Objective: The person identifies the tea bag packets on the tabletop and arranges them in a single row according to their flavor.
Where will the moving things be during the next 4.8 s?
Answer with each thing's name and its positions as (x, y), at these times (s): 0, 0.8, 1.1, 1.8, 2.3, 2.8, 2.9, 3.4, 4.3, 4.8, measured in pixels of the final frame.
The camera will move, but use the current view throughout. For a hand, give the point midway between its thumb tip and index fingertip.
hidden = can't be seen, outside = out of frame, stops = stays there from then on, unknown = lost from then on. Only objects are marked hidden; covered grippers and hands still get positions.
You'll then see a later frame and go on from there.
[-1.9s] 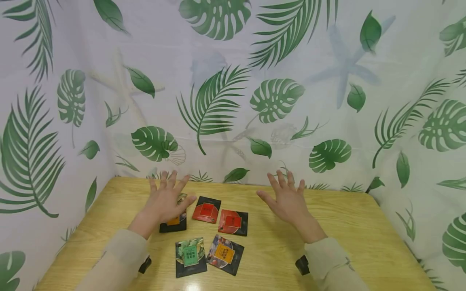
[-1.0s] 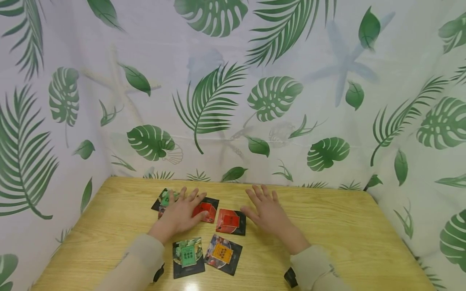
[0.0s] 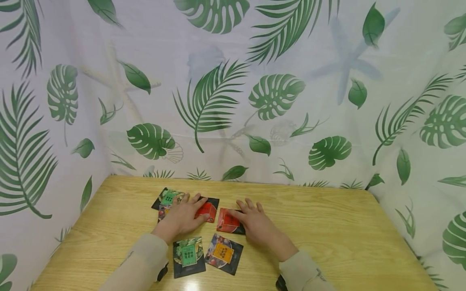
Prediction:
red tea bag packet: (232, 221) (231, 222) (233, 221) (240, 216) (252, 212) (266, 209) (269, 208) (277, 207) stops
right hand: (242, 210) (236, 212) (236, 212) (244, 207) (256, 203) (268, 200) (270, 199) (277, 199) stops

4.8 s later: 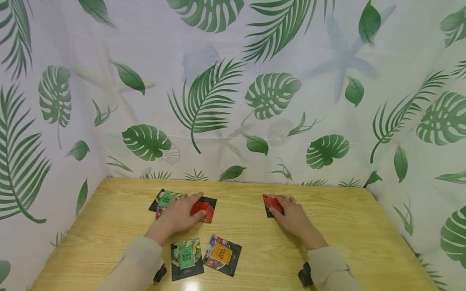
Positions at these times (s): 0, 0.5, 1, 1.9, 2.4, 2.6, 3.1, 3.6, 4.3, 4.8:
red tea bag packet: (202, 209) (205, 208) (205, 207) (203, 205) (203, 205) (202, 205) (203, 206) (211, 207) (219, 207) (222, 206)
left hand: (214, 198) (220, 207) (214, 204) (212, 204) (219, 203) (218, 201) (217, 200) (224, 201) (231, 202) (234, 202)

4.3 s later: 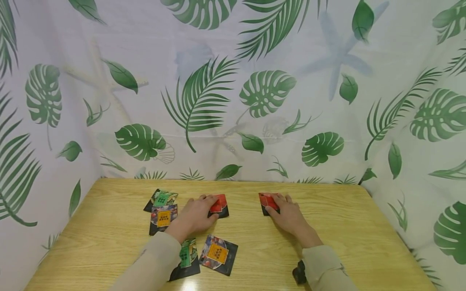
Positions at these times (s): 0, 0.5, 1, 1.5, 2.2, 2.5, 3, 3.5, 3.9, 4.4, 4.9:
red tea bag packet: (215, 206) (218, 206) (222, 205) (226, 205) (234, 204) (237, 204) (243, 205) (247, 205) (251, 204) stops
left hand: (227, 201) (230, 201) (235, 199) (238, 199) (246, 199) (248, 199) (253, 199) (257, 199) (259, 199) (260, 199) (254, 199)

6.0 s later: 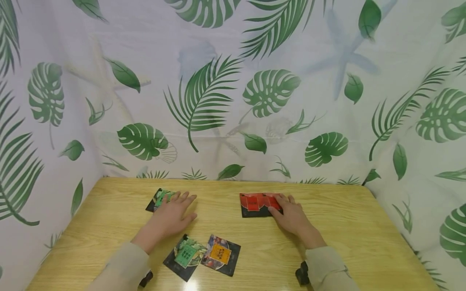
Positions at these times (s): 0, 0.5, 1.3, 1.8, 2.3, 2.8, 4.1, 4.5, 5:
orange-label tea bag packet: (166, 219) (166, 219) (166, 219) (169, 219) (177, 218) (184, 217) (199, 211) (203, 210) (212, 209)
left hand: (207, 199) (187, 203) (181, 212) (184, 212) (192, 211) (198, 210) (211, 205) (216, 204) (224, 203)

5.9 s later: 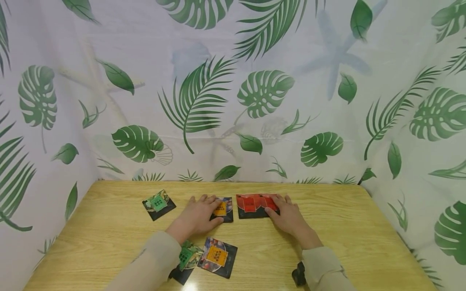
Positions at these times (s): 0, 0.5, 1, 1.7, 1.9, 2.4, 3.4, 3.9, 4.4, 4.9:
orange-label tea bag packet: (218, 257) (218, 257) (218, 257) (218, 257) (218, 257) (218, 257) (218, 258) (213, 251) (213, 250) (205, 239)

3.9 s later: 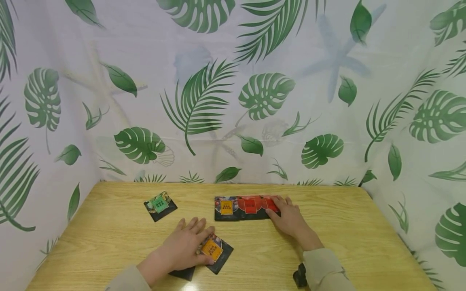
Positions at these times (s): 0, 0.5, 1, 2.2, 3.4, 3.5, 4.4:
orange-label tea bag packet: (214, 252) (214, 252) (206, 240) (199, 229) (197, 224) (198, 224) (198, 214)
left hand: (224, 235) (225, 238) (217, 228) (213, 220) (214, 216) (212, 216) (210, 208)

